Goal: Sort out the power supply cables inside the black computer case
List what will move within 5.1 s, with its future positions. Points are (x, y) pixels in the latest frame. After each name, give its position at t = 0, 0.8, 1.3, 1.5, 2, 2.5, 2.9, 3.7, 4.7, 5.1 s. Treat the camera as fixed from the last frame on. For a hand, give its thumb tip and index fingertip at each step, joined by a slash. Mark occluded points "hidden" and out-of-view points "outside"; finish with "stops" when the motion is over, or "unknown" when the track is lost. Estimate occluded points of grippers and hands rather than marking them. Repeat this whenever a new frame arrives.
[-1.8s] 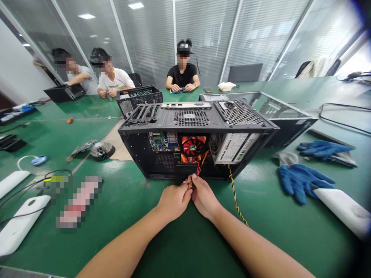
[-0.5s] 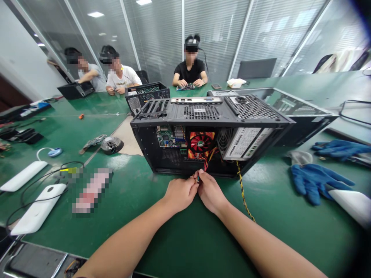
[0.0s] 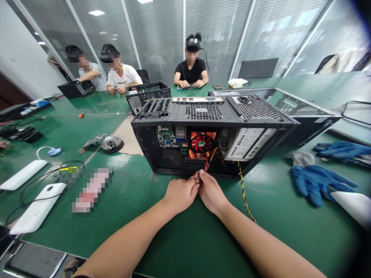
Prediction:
left hand: (197, 185)/(195, 185) (197, 186)/(195, 185) (198, 185)/(195, 185) (197, 185)/(195, 184) (197, 185)/(196, 186) (198, 185)/(196, 187) (197, 185)/(195, 188) (198, 186)/(195, 187) (199, 180)/(205, 192) (203, 184)/(204, 190)

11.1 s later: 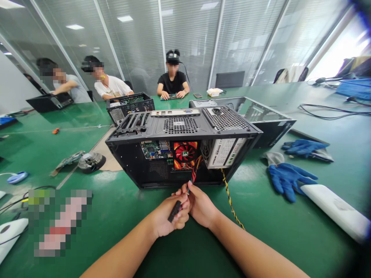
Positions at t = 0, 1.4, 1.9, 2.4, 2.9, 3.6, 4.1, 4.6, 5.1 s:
left hand: (188, 195)/(184, 208) (189, 198)/(193, 203) (189, 198)/(191, 207) unknown

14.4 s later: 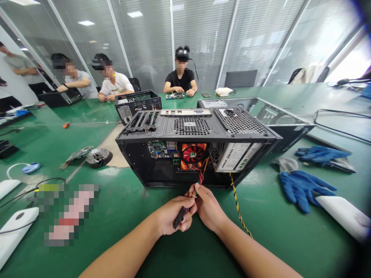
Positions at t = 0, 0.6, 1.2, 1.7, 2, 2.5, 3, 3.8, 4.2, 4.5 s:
left hand: (194, 199)/(193, 211) (195, 201)/(193, 214) (194, 201)/(192, 214) (196, 200)/(195, 210) (192, 194)/(196, 209) (193, 199)/(193, 211) (194, 194)/(198, 201) (197, 199)/(195, 208) stops

